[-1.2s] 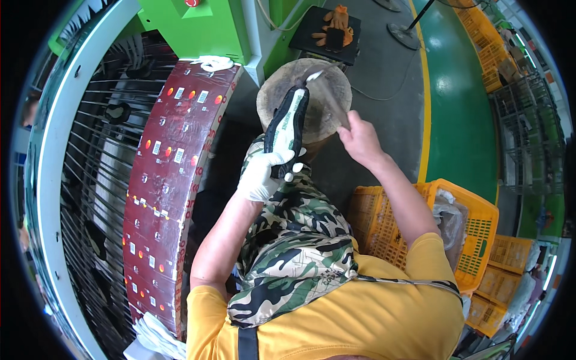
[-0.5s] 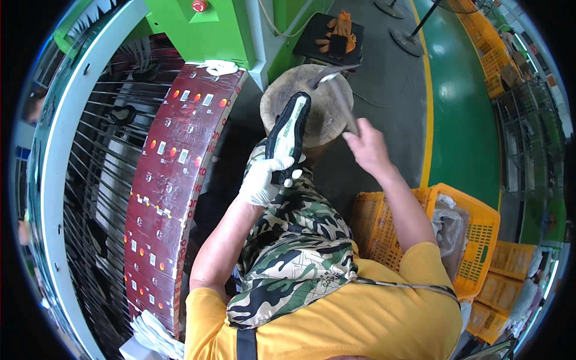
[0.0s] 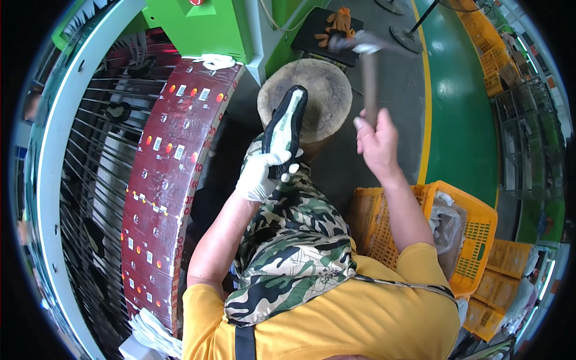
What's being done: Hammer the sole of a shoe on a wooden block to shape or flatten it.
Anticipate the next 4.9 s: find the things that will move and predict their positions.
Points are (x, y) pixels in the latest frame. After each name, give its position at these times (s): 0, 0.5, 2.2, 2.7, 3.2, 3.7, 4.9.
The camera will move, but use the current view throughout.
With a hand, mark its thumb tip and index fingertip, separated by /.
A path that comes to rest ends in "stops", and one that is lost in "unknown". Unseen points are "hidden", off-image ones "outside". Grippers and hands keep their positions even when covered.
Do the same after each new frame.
black shoe with pale sole: (284, 130) (284, 129) (281, 122) (235, 160) (101, 184) (107, 172) (102, 190)
wooden-handled hammer: (370, 76) (387, 74) (333, 120) (319, 91) (315, 92) (317, 91) (303, 88)
left hand: (285, 159)/(290, 144) (287, 154)/(290, 141) (287, 141)/(291, 136) (241, 183)/(250, 175) (105, 189)/(110, 181) (114, 172)/(117, 170) (101, 188)/(100, 182)
right hand: (357, 119)/(363, 123) (365, 106)/(369, 109) (337, 143)/(342, 141) (323, 107)/(327, 96) (321, 110)/(325, 98) (323, 111)/(328, 100) (306, 110)/(312, 99)

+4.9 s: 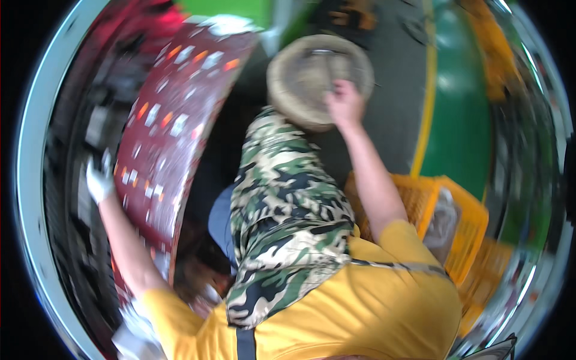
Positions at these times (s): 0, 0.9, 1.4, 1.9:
wooden-handled hammer: (329, 70) (343, 74) (345, 78) (333, 73)
left hand: (95, 158)/(94, 151) (99, 159)/(102, 160) (97, 162)/(100, 164) (99, 166)/(96, 162)
right hand: (329, 94)/(336, 83) (347, 95)/(354, 86) (346, 100)/(353, 90) (334, 101)/(343, 91)

